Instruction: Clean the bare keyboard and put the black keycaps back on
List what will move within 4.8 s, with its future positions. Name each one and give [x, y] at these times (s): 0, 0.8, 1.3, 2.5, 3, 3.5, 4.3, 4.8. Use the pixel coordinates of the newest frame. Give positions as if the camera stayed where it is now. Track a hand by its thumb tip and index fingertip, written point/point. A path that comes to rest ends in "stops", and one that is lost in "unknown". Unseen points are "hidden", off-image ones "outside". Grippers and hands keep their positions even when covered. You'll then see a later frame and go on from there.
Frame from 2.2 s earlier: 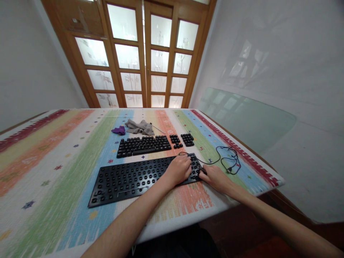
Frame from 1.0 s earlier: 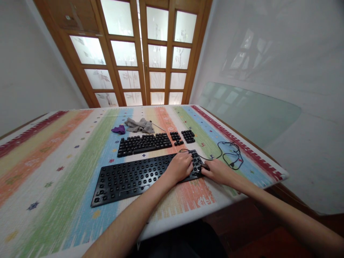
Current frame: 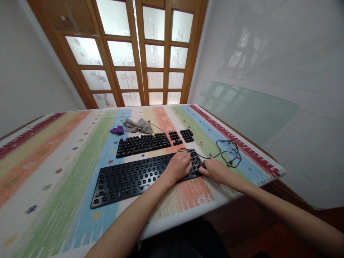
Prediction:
black wire keycap puller: [203, 165] [211, 146] [203, 137] [200, 136] [199, 136] [199, 136] [202, 139] [194, 150]
black keycap: [199, 166] [206, 145] [198, 138] [194, 138] [194, 138] [194, 138] hidden hidden
left hand: [191, 162]/[192, 162] [191, 162]/[192, 162] [191, 162]/[192, 162] [191, 162]/[193, 161] [191, 162]/[192, 161] [191, 162]/[192, 162] [190, 162]/[192, 162] [163, 163]/[163, 157]
right hand: [199, 167]/[205, 172] [205, 147]/[210, 154] [197, 140]/[199, 140] [196, 142]/[196, 141] [195, 142]/[196, 142] [196, 142]/[195, 141] [197, 143]/[196, 142] [191, 157]/[190, 150]

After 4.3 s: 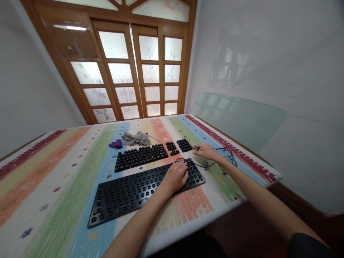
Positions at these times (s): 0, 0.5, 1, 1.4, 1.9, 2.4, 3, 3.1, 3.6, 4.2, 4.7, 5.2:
bare black keyboard: [146, 188] [146, 188] [154, 186] [153, 186] [159, 184] [164, 182] stops
black wire keycap puller: [197, 148] [192, 160] [195, 161] [200, 161] [198, 155] [202, 153] [201, 152] [200, 150] [194, 148] [194, 150] [183, 142] [167, 137]
left hand: [187, 172]/[189, 172] [160, 175]/[161, 169] [112, 198]/[104, 192] [112, 197]/[104, 191] [118, 195]/[110, 188] [127, 194]/[119, 189] [116, 180]/[114, 181] [113, 171]/[111, 175] [108, 162]/[101, 175] [108, 165]/[111, 164] [110, 164]/[107, 175] [106, 165]/[110, 159]
right hand: [193, 153]/[192, 151] [189, 166]/[187, 159] [192, 163]/[190, 160] [195, 162]/[193, 161] [195, 156]/[196, 158] [196, 152]/[199, 159] [195, 152]/[197, 156] [194, 151]/[196, 153] [190, 148]/[190, 149] [190, 148]/[188, 146] [181, 142]/[179, 139] [168, 139]/[166, 139]

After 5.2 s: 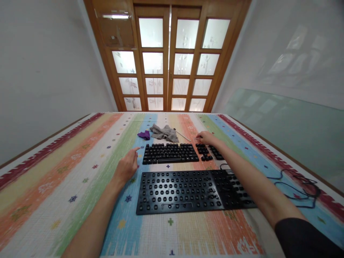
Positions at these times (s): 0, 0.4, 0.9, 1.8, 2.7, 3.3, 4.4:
purple cloth: [144, 135] [144, 135] [144, 135] [138, 138] [149, 165] [145, 177] [147, 177]
left hand: [136, 155]/[140, 149] [139, 155]/[140, 154] [141, 157]/[137, 167] [138, 152]/[133, 143] [145, 169]/[144, 168] [145, 178]/[143, 177] [141, 179]/[145, 179]
right hand: [199, 139]/[196, 139] [198, 138]/[195, 138] [159, 136]/[156, 136] [142, 138]/[139, 137] [154, 166]/[150, 163] [153, 179]/[147, 178] [153, 180]/[149, 180]

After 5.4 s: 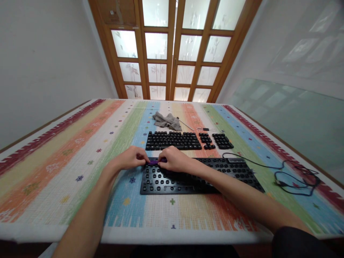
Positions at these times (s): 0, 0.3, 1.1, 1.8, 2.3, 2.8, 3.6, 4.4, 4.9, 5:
purple cloth: [153, 162] [161, 163] [170, 162] [169, 163] [173, 162] [178, 163] [188, 162] [197, 161] [202, 161] [204, 161]
left hand: [144, 162]/[149, 165] [154, 161]/[150, 164] [159, 161]/[156, 160] [161, 162]/[165, 164] [163, 162]/[168, 165] [168, 162]/[173, 164] [179, 162]/[178, 158] [188, 162]/[187, 157] [193, 162]/[192, 157] [194, 162]/[193, 157]
right hand: [161, 163]/[158, 165] [163, 162]/[163, 162] [178, 161]/[170, 157] [175, 164]/[172, 163] [180, 162]/[176, 162] [186, 162]/[182, 163] [195, 163]/[192, 164] [204, 163]/[201, 164] [211, 162]/[211, 165] [212, 162]/[212, 165]

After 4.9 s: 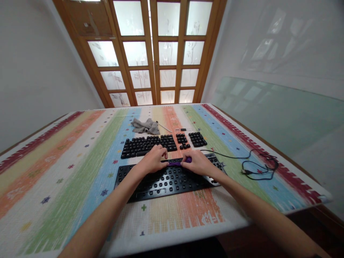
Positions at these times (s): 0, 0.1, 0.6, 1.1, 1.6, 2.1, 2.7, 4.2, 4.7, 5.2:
purple cloth: [176, 162] [177, 162] [182, 161] [190, 159] [198, 159] [203, 158] [209, 157] [209, 153] [206, 150] [142, 158]
left hand: [167, 164]/[166, 160] [169, 164]/[167, 160] [174, 163]/[172, 159] [181, 162]/[180, 159] [185, 161]/[183, 158] [190, 160]/[188, 158] [194, 159]/[193, 156] [198, 158]/[198, 154] [193, 157]/[196, 157] [135, 156]/[136, 155]
right hand: [183, 163]/[184, 165] [184, 162]/[185, 165] [190, 161]/[191, 164] [196, 159]/[199, 161] [205, 159]/[205, 159] [209, 158]/[210, 158] [215, 157]/[215, 156] [213, 150]/[213, 151] [208, 148]/[207, 149] [152, 160]/[148, 159]

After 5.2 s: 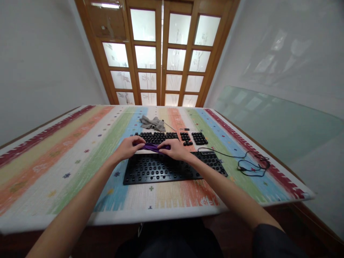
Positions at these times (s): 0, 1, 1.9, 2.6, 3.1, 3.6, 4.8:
purple cloth: [152, 148] [140, 156] [147, 155] [152, 154] [162, 153] [174, 153] [204, 152]
left hand: [146, 145]/[146, 145] [134, 157]/[136, 159] [131, 158]/[142, 155] [139, 157]/[146, 154] [152, 157]/[157, 154] [157, 157]/[168, 154] [186, 153]/[194, 154]
right hand: [160, 150]/[157, 149] [142, 155]/[143, 154] [152, 153]/[151, 154] [157, 152]/[156, 153] [167, 151]/[166, 152] [177, 151]/[175, 151] [203, 149]/[203, 151]

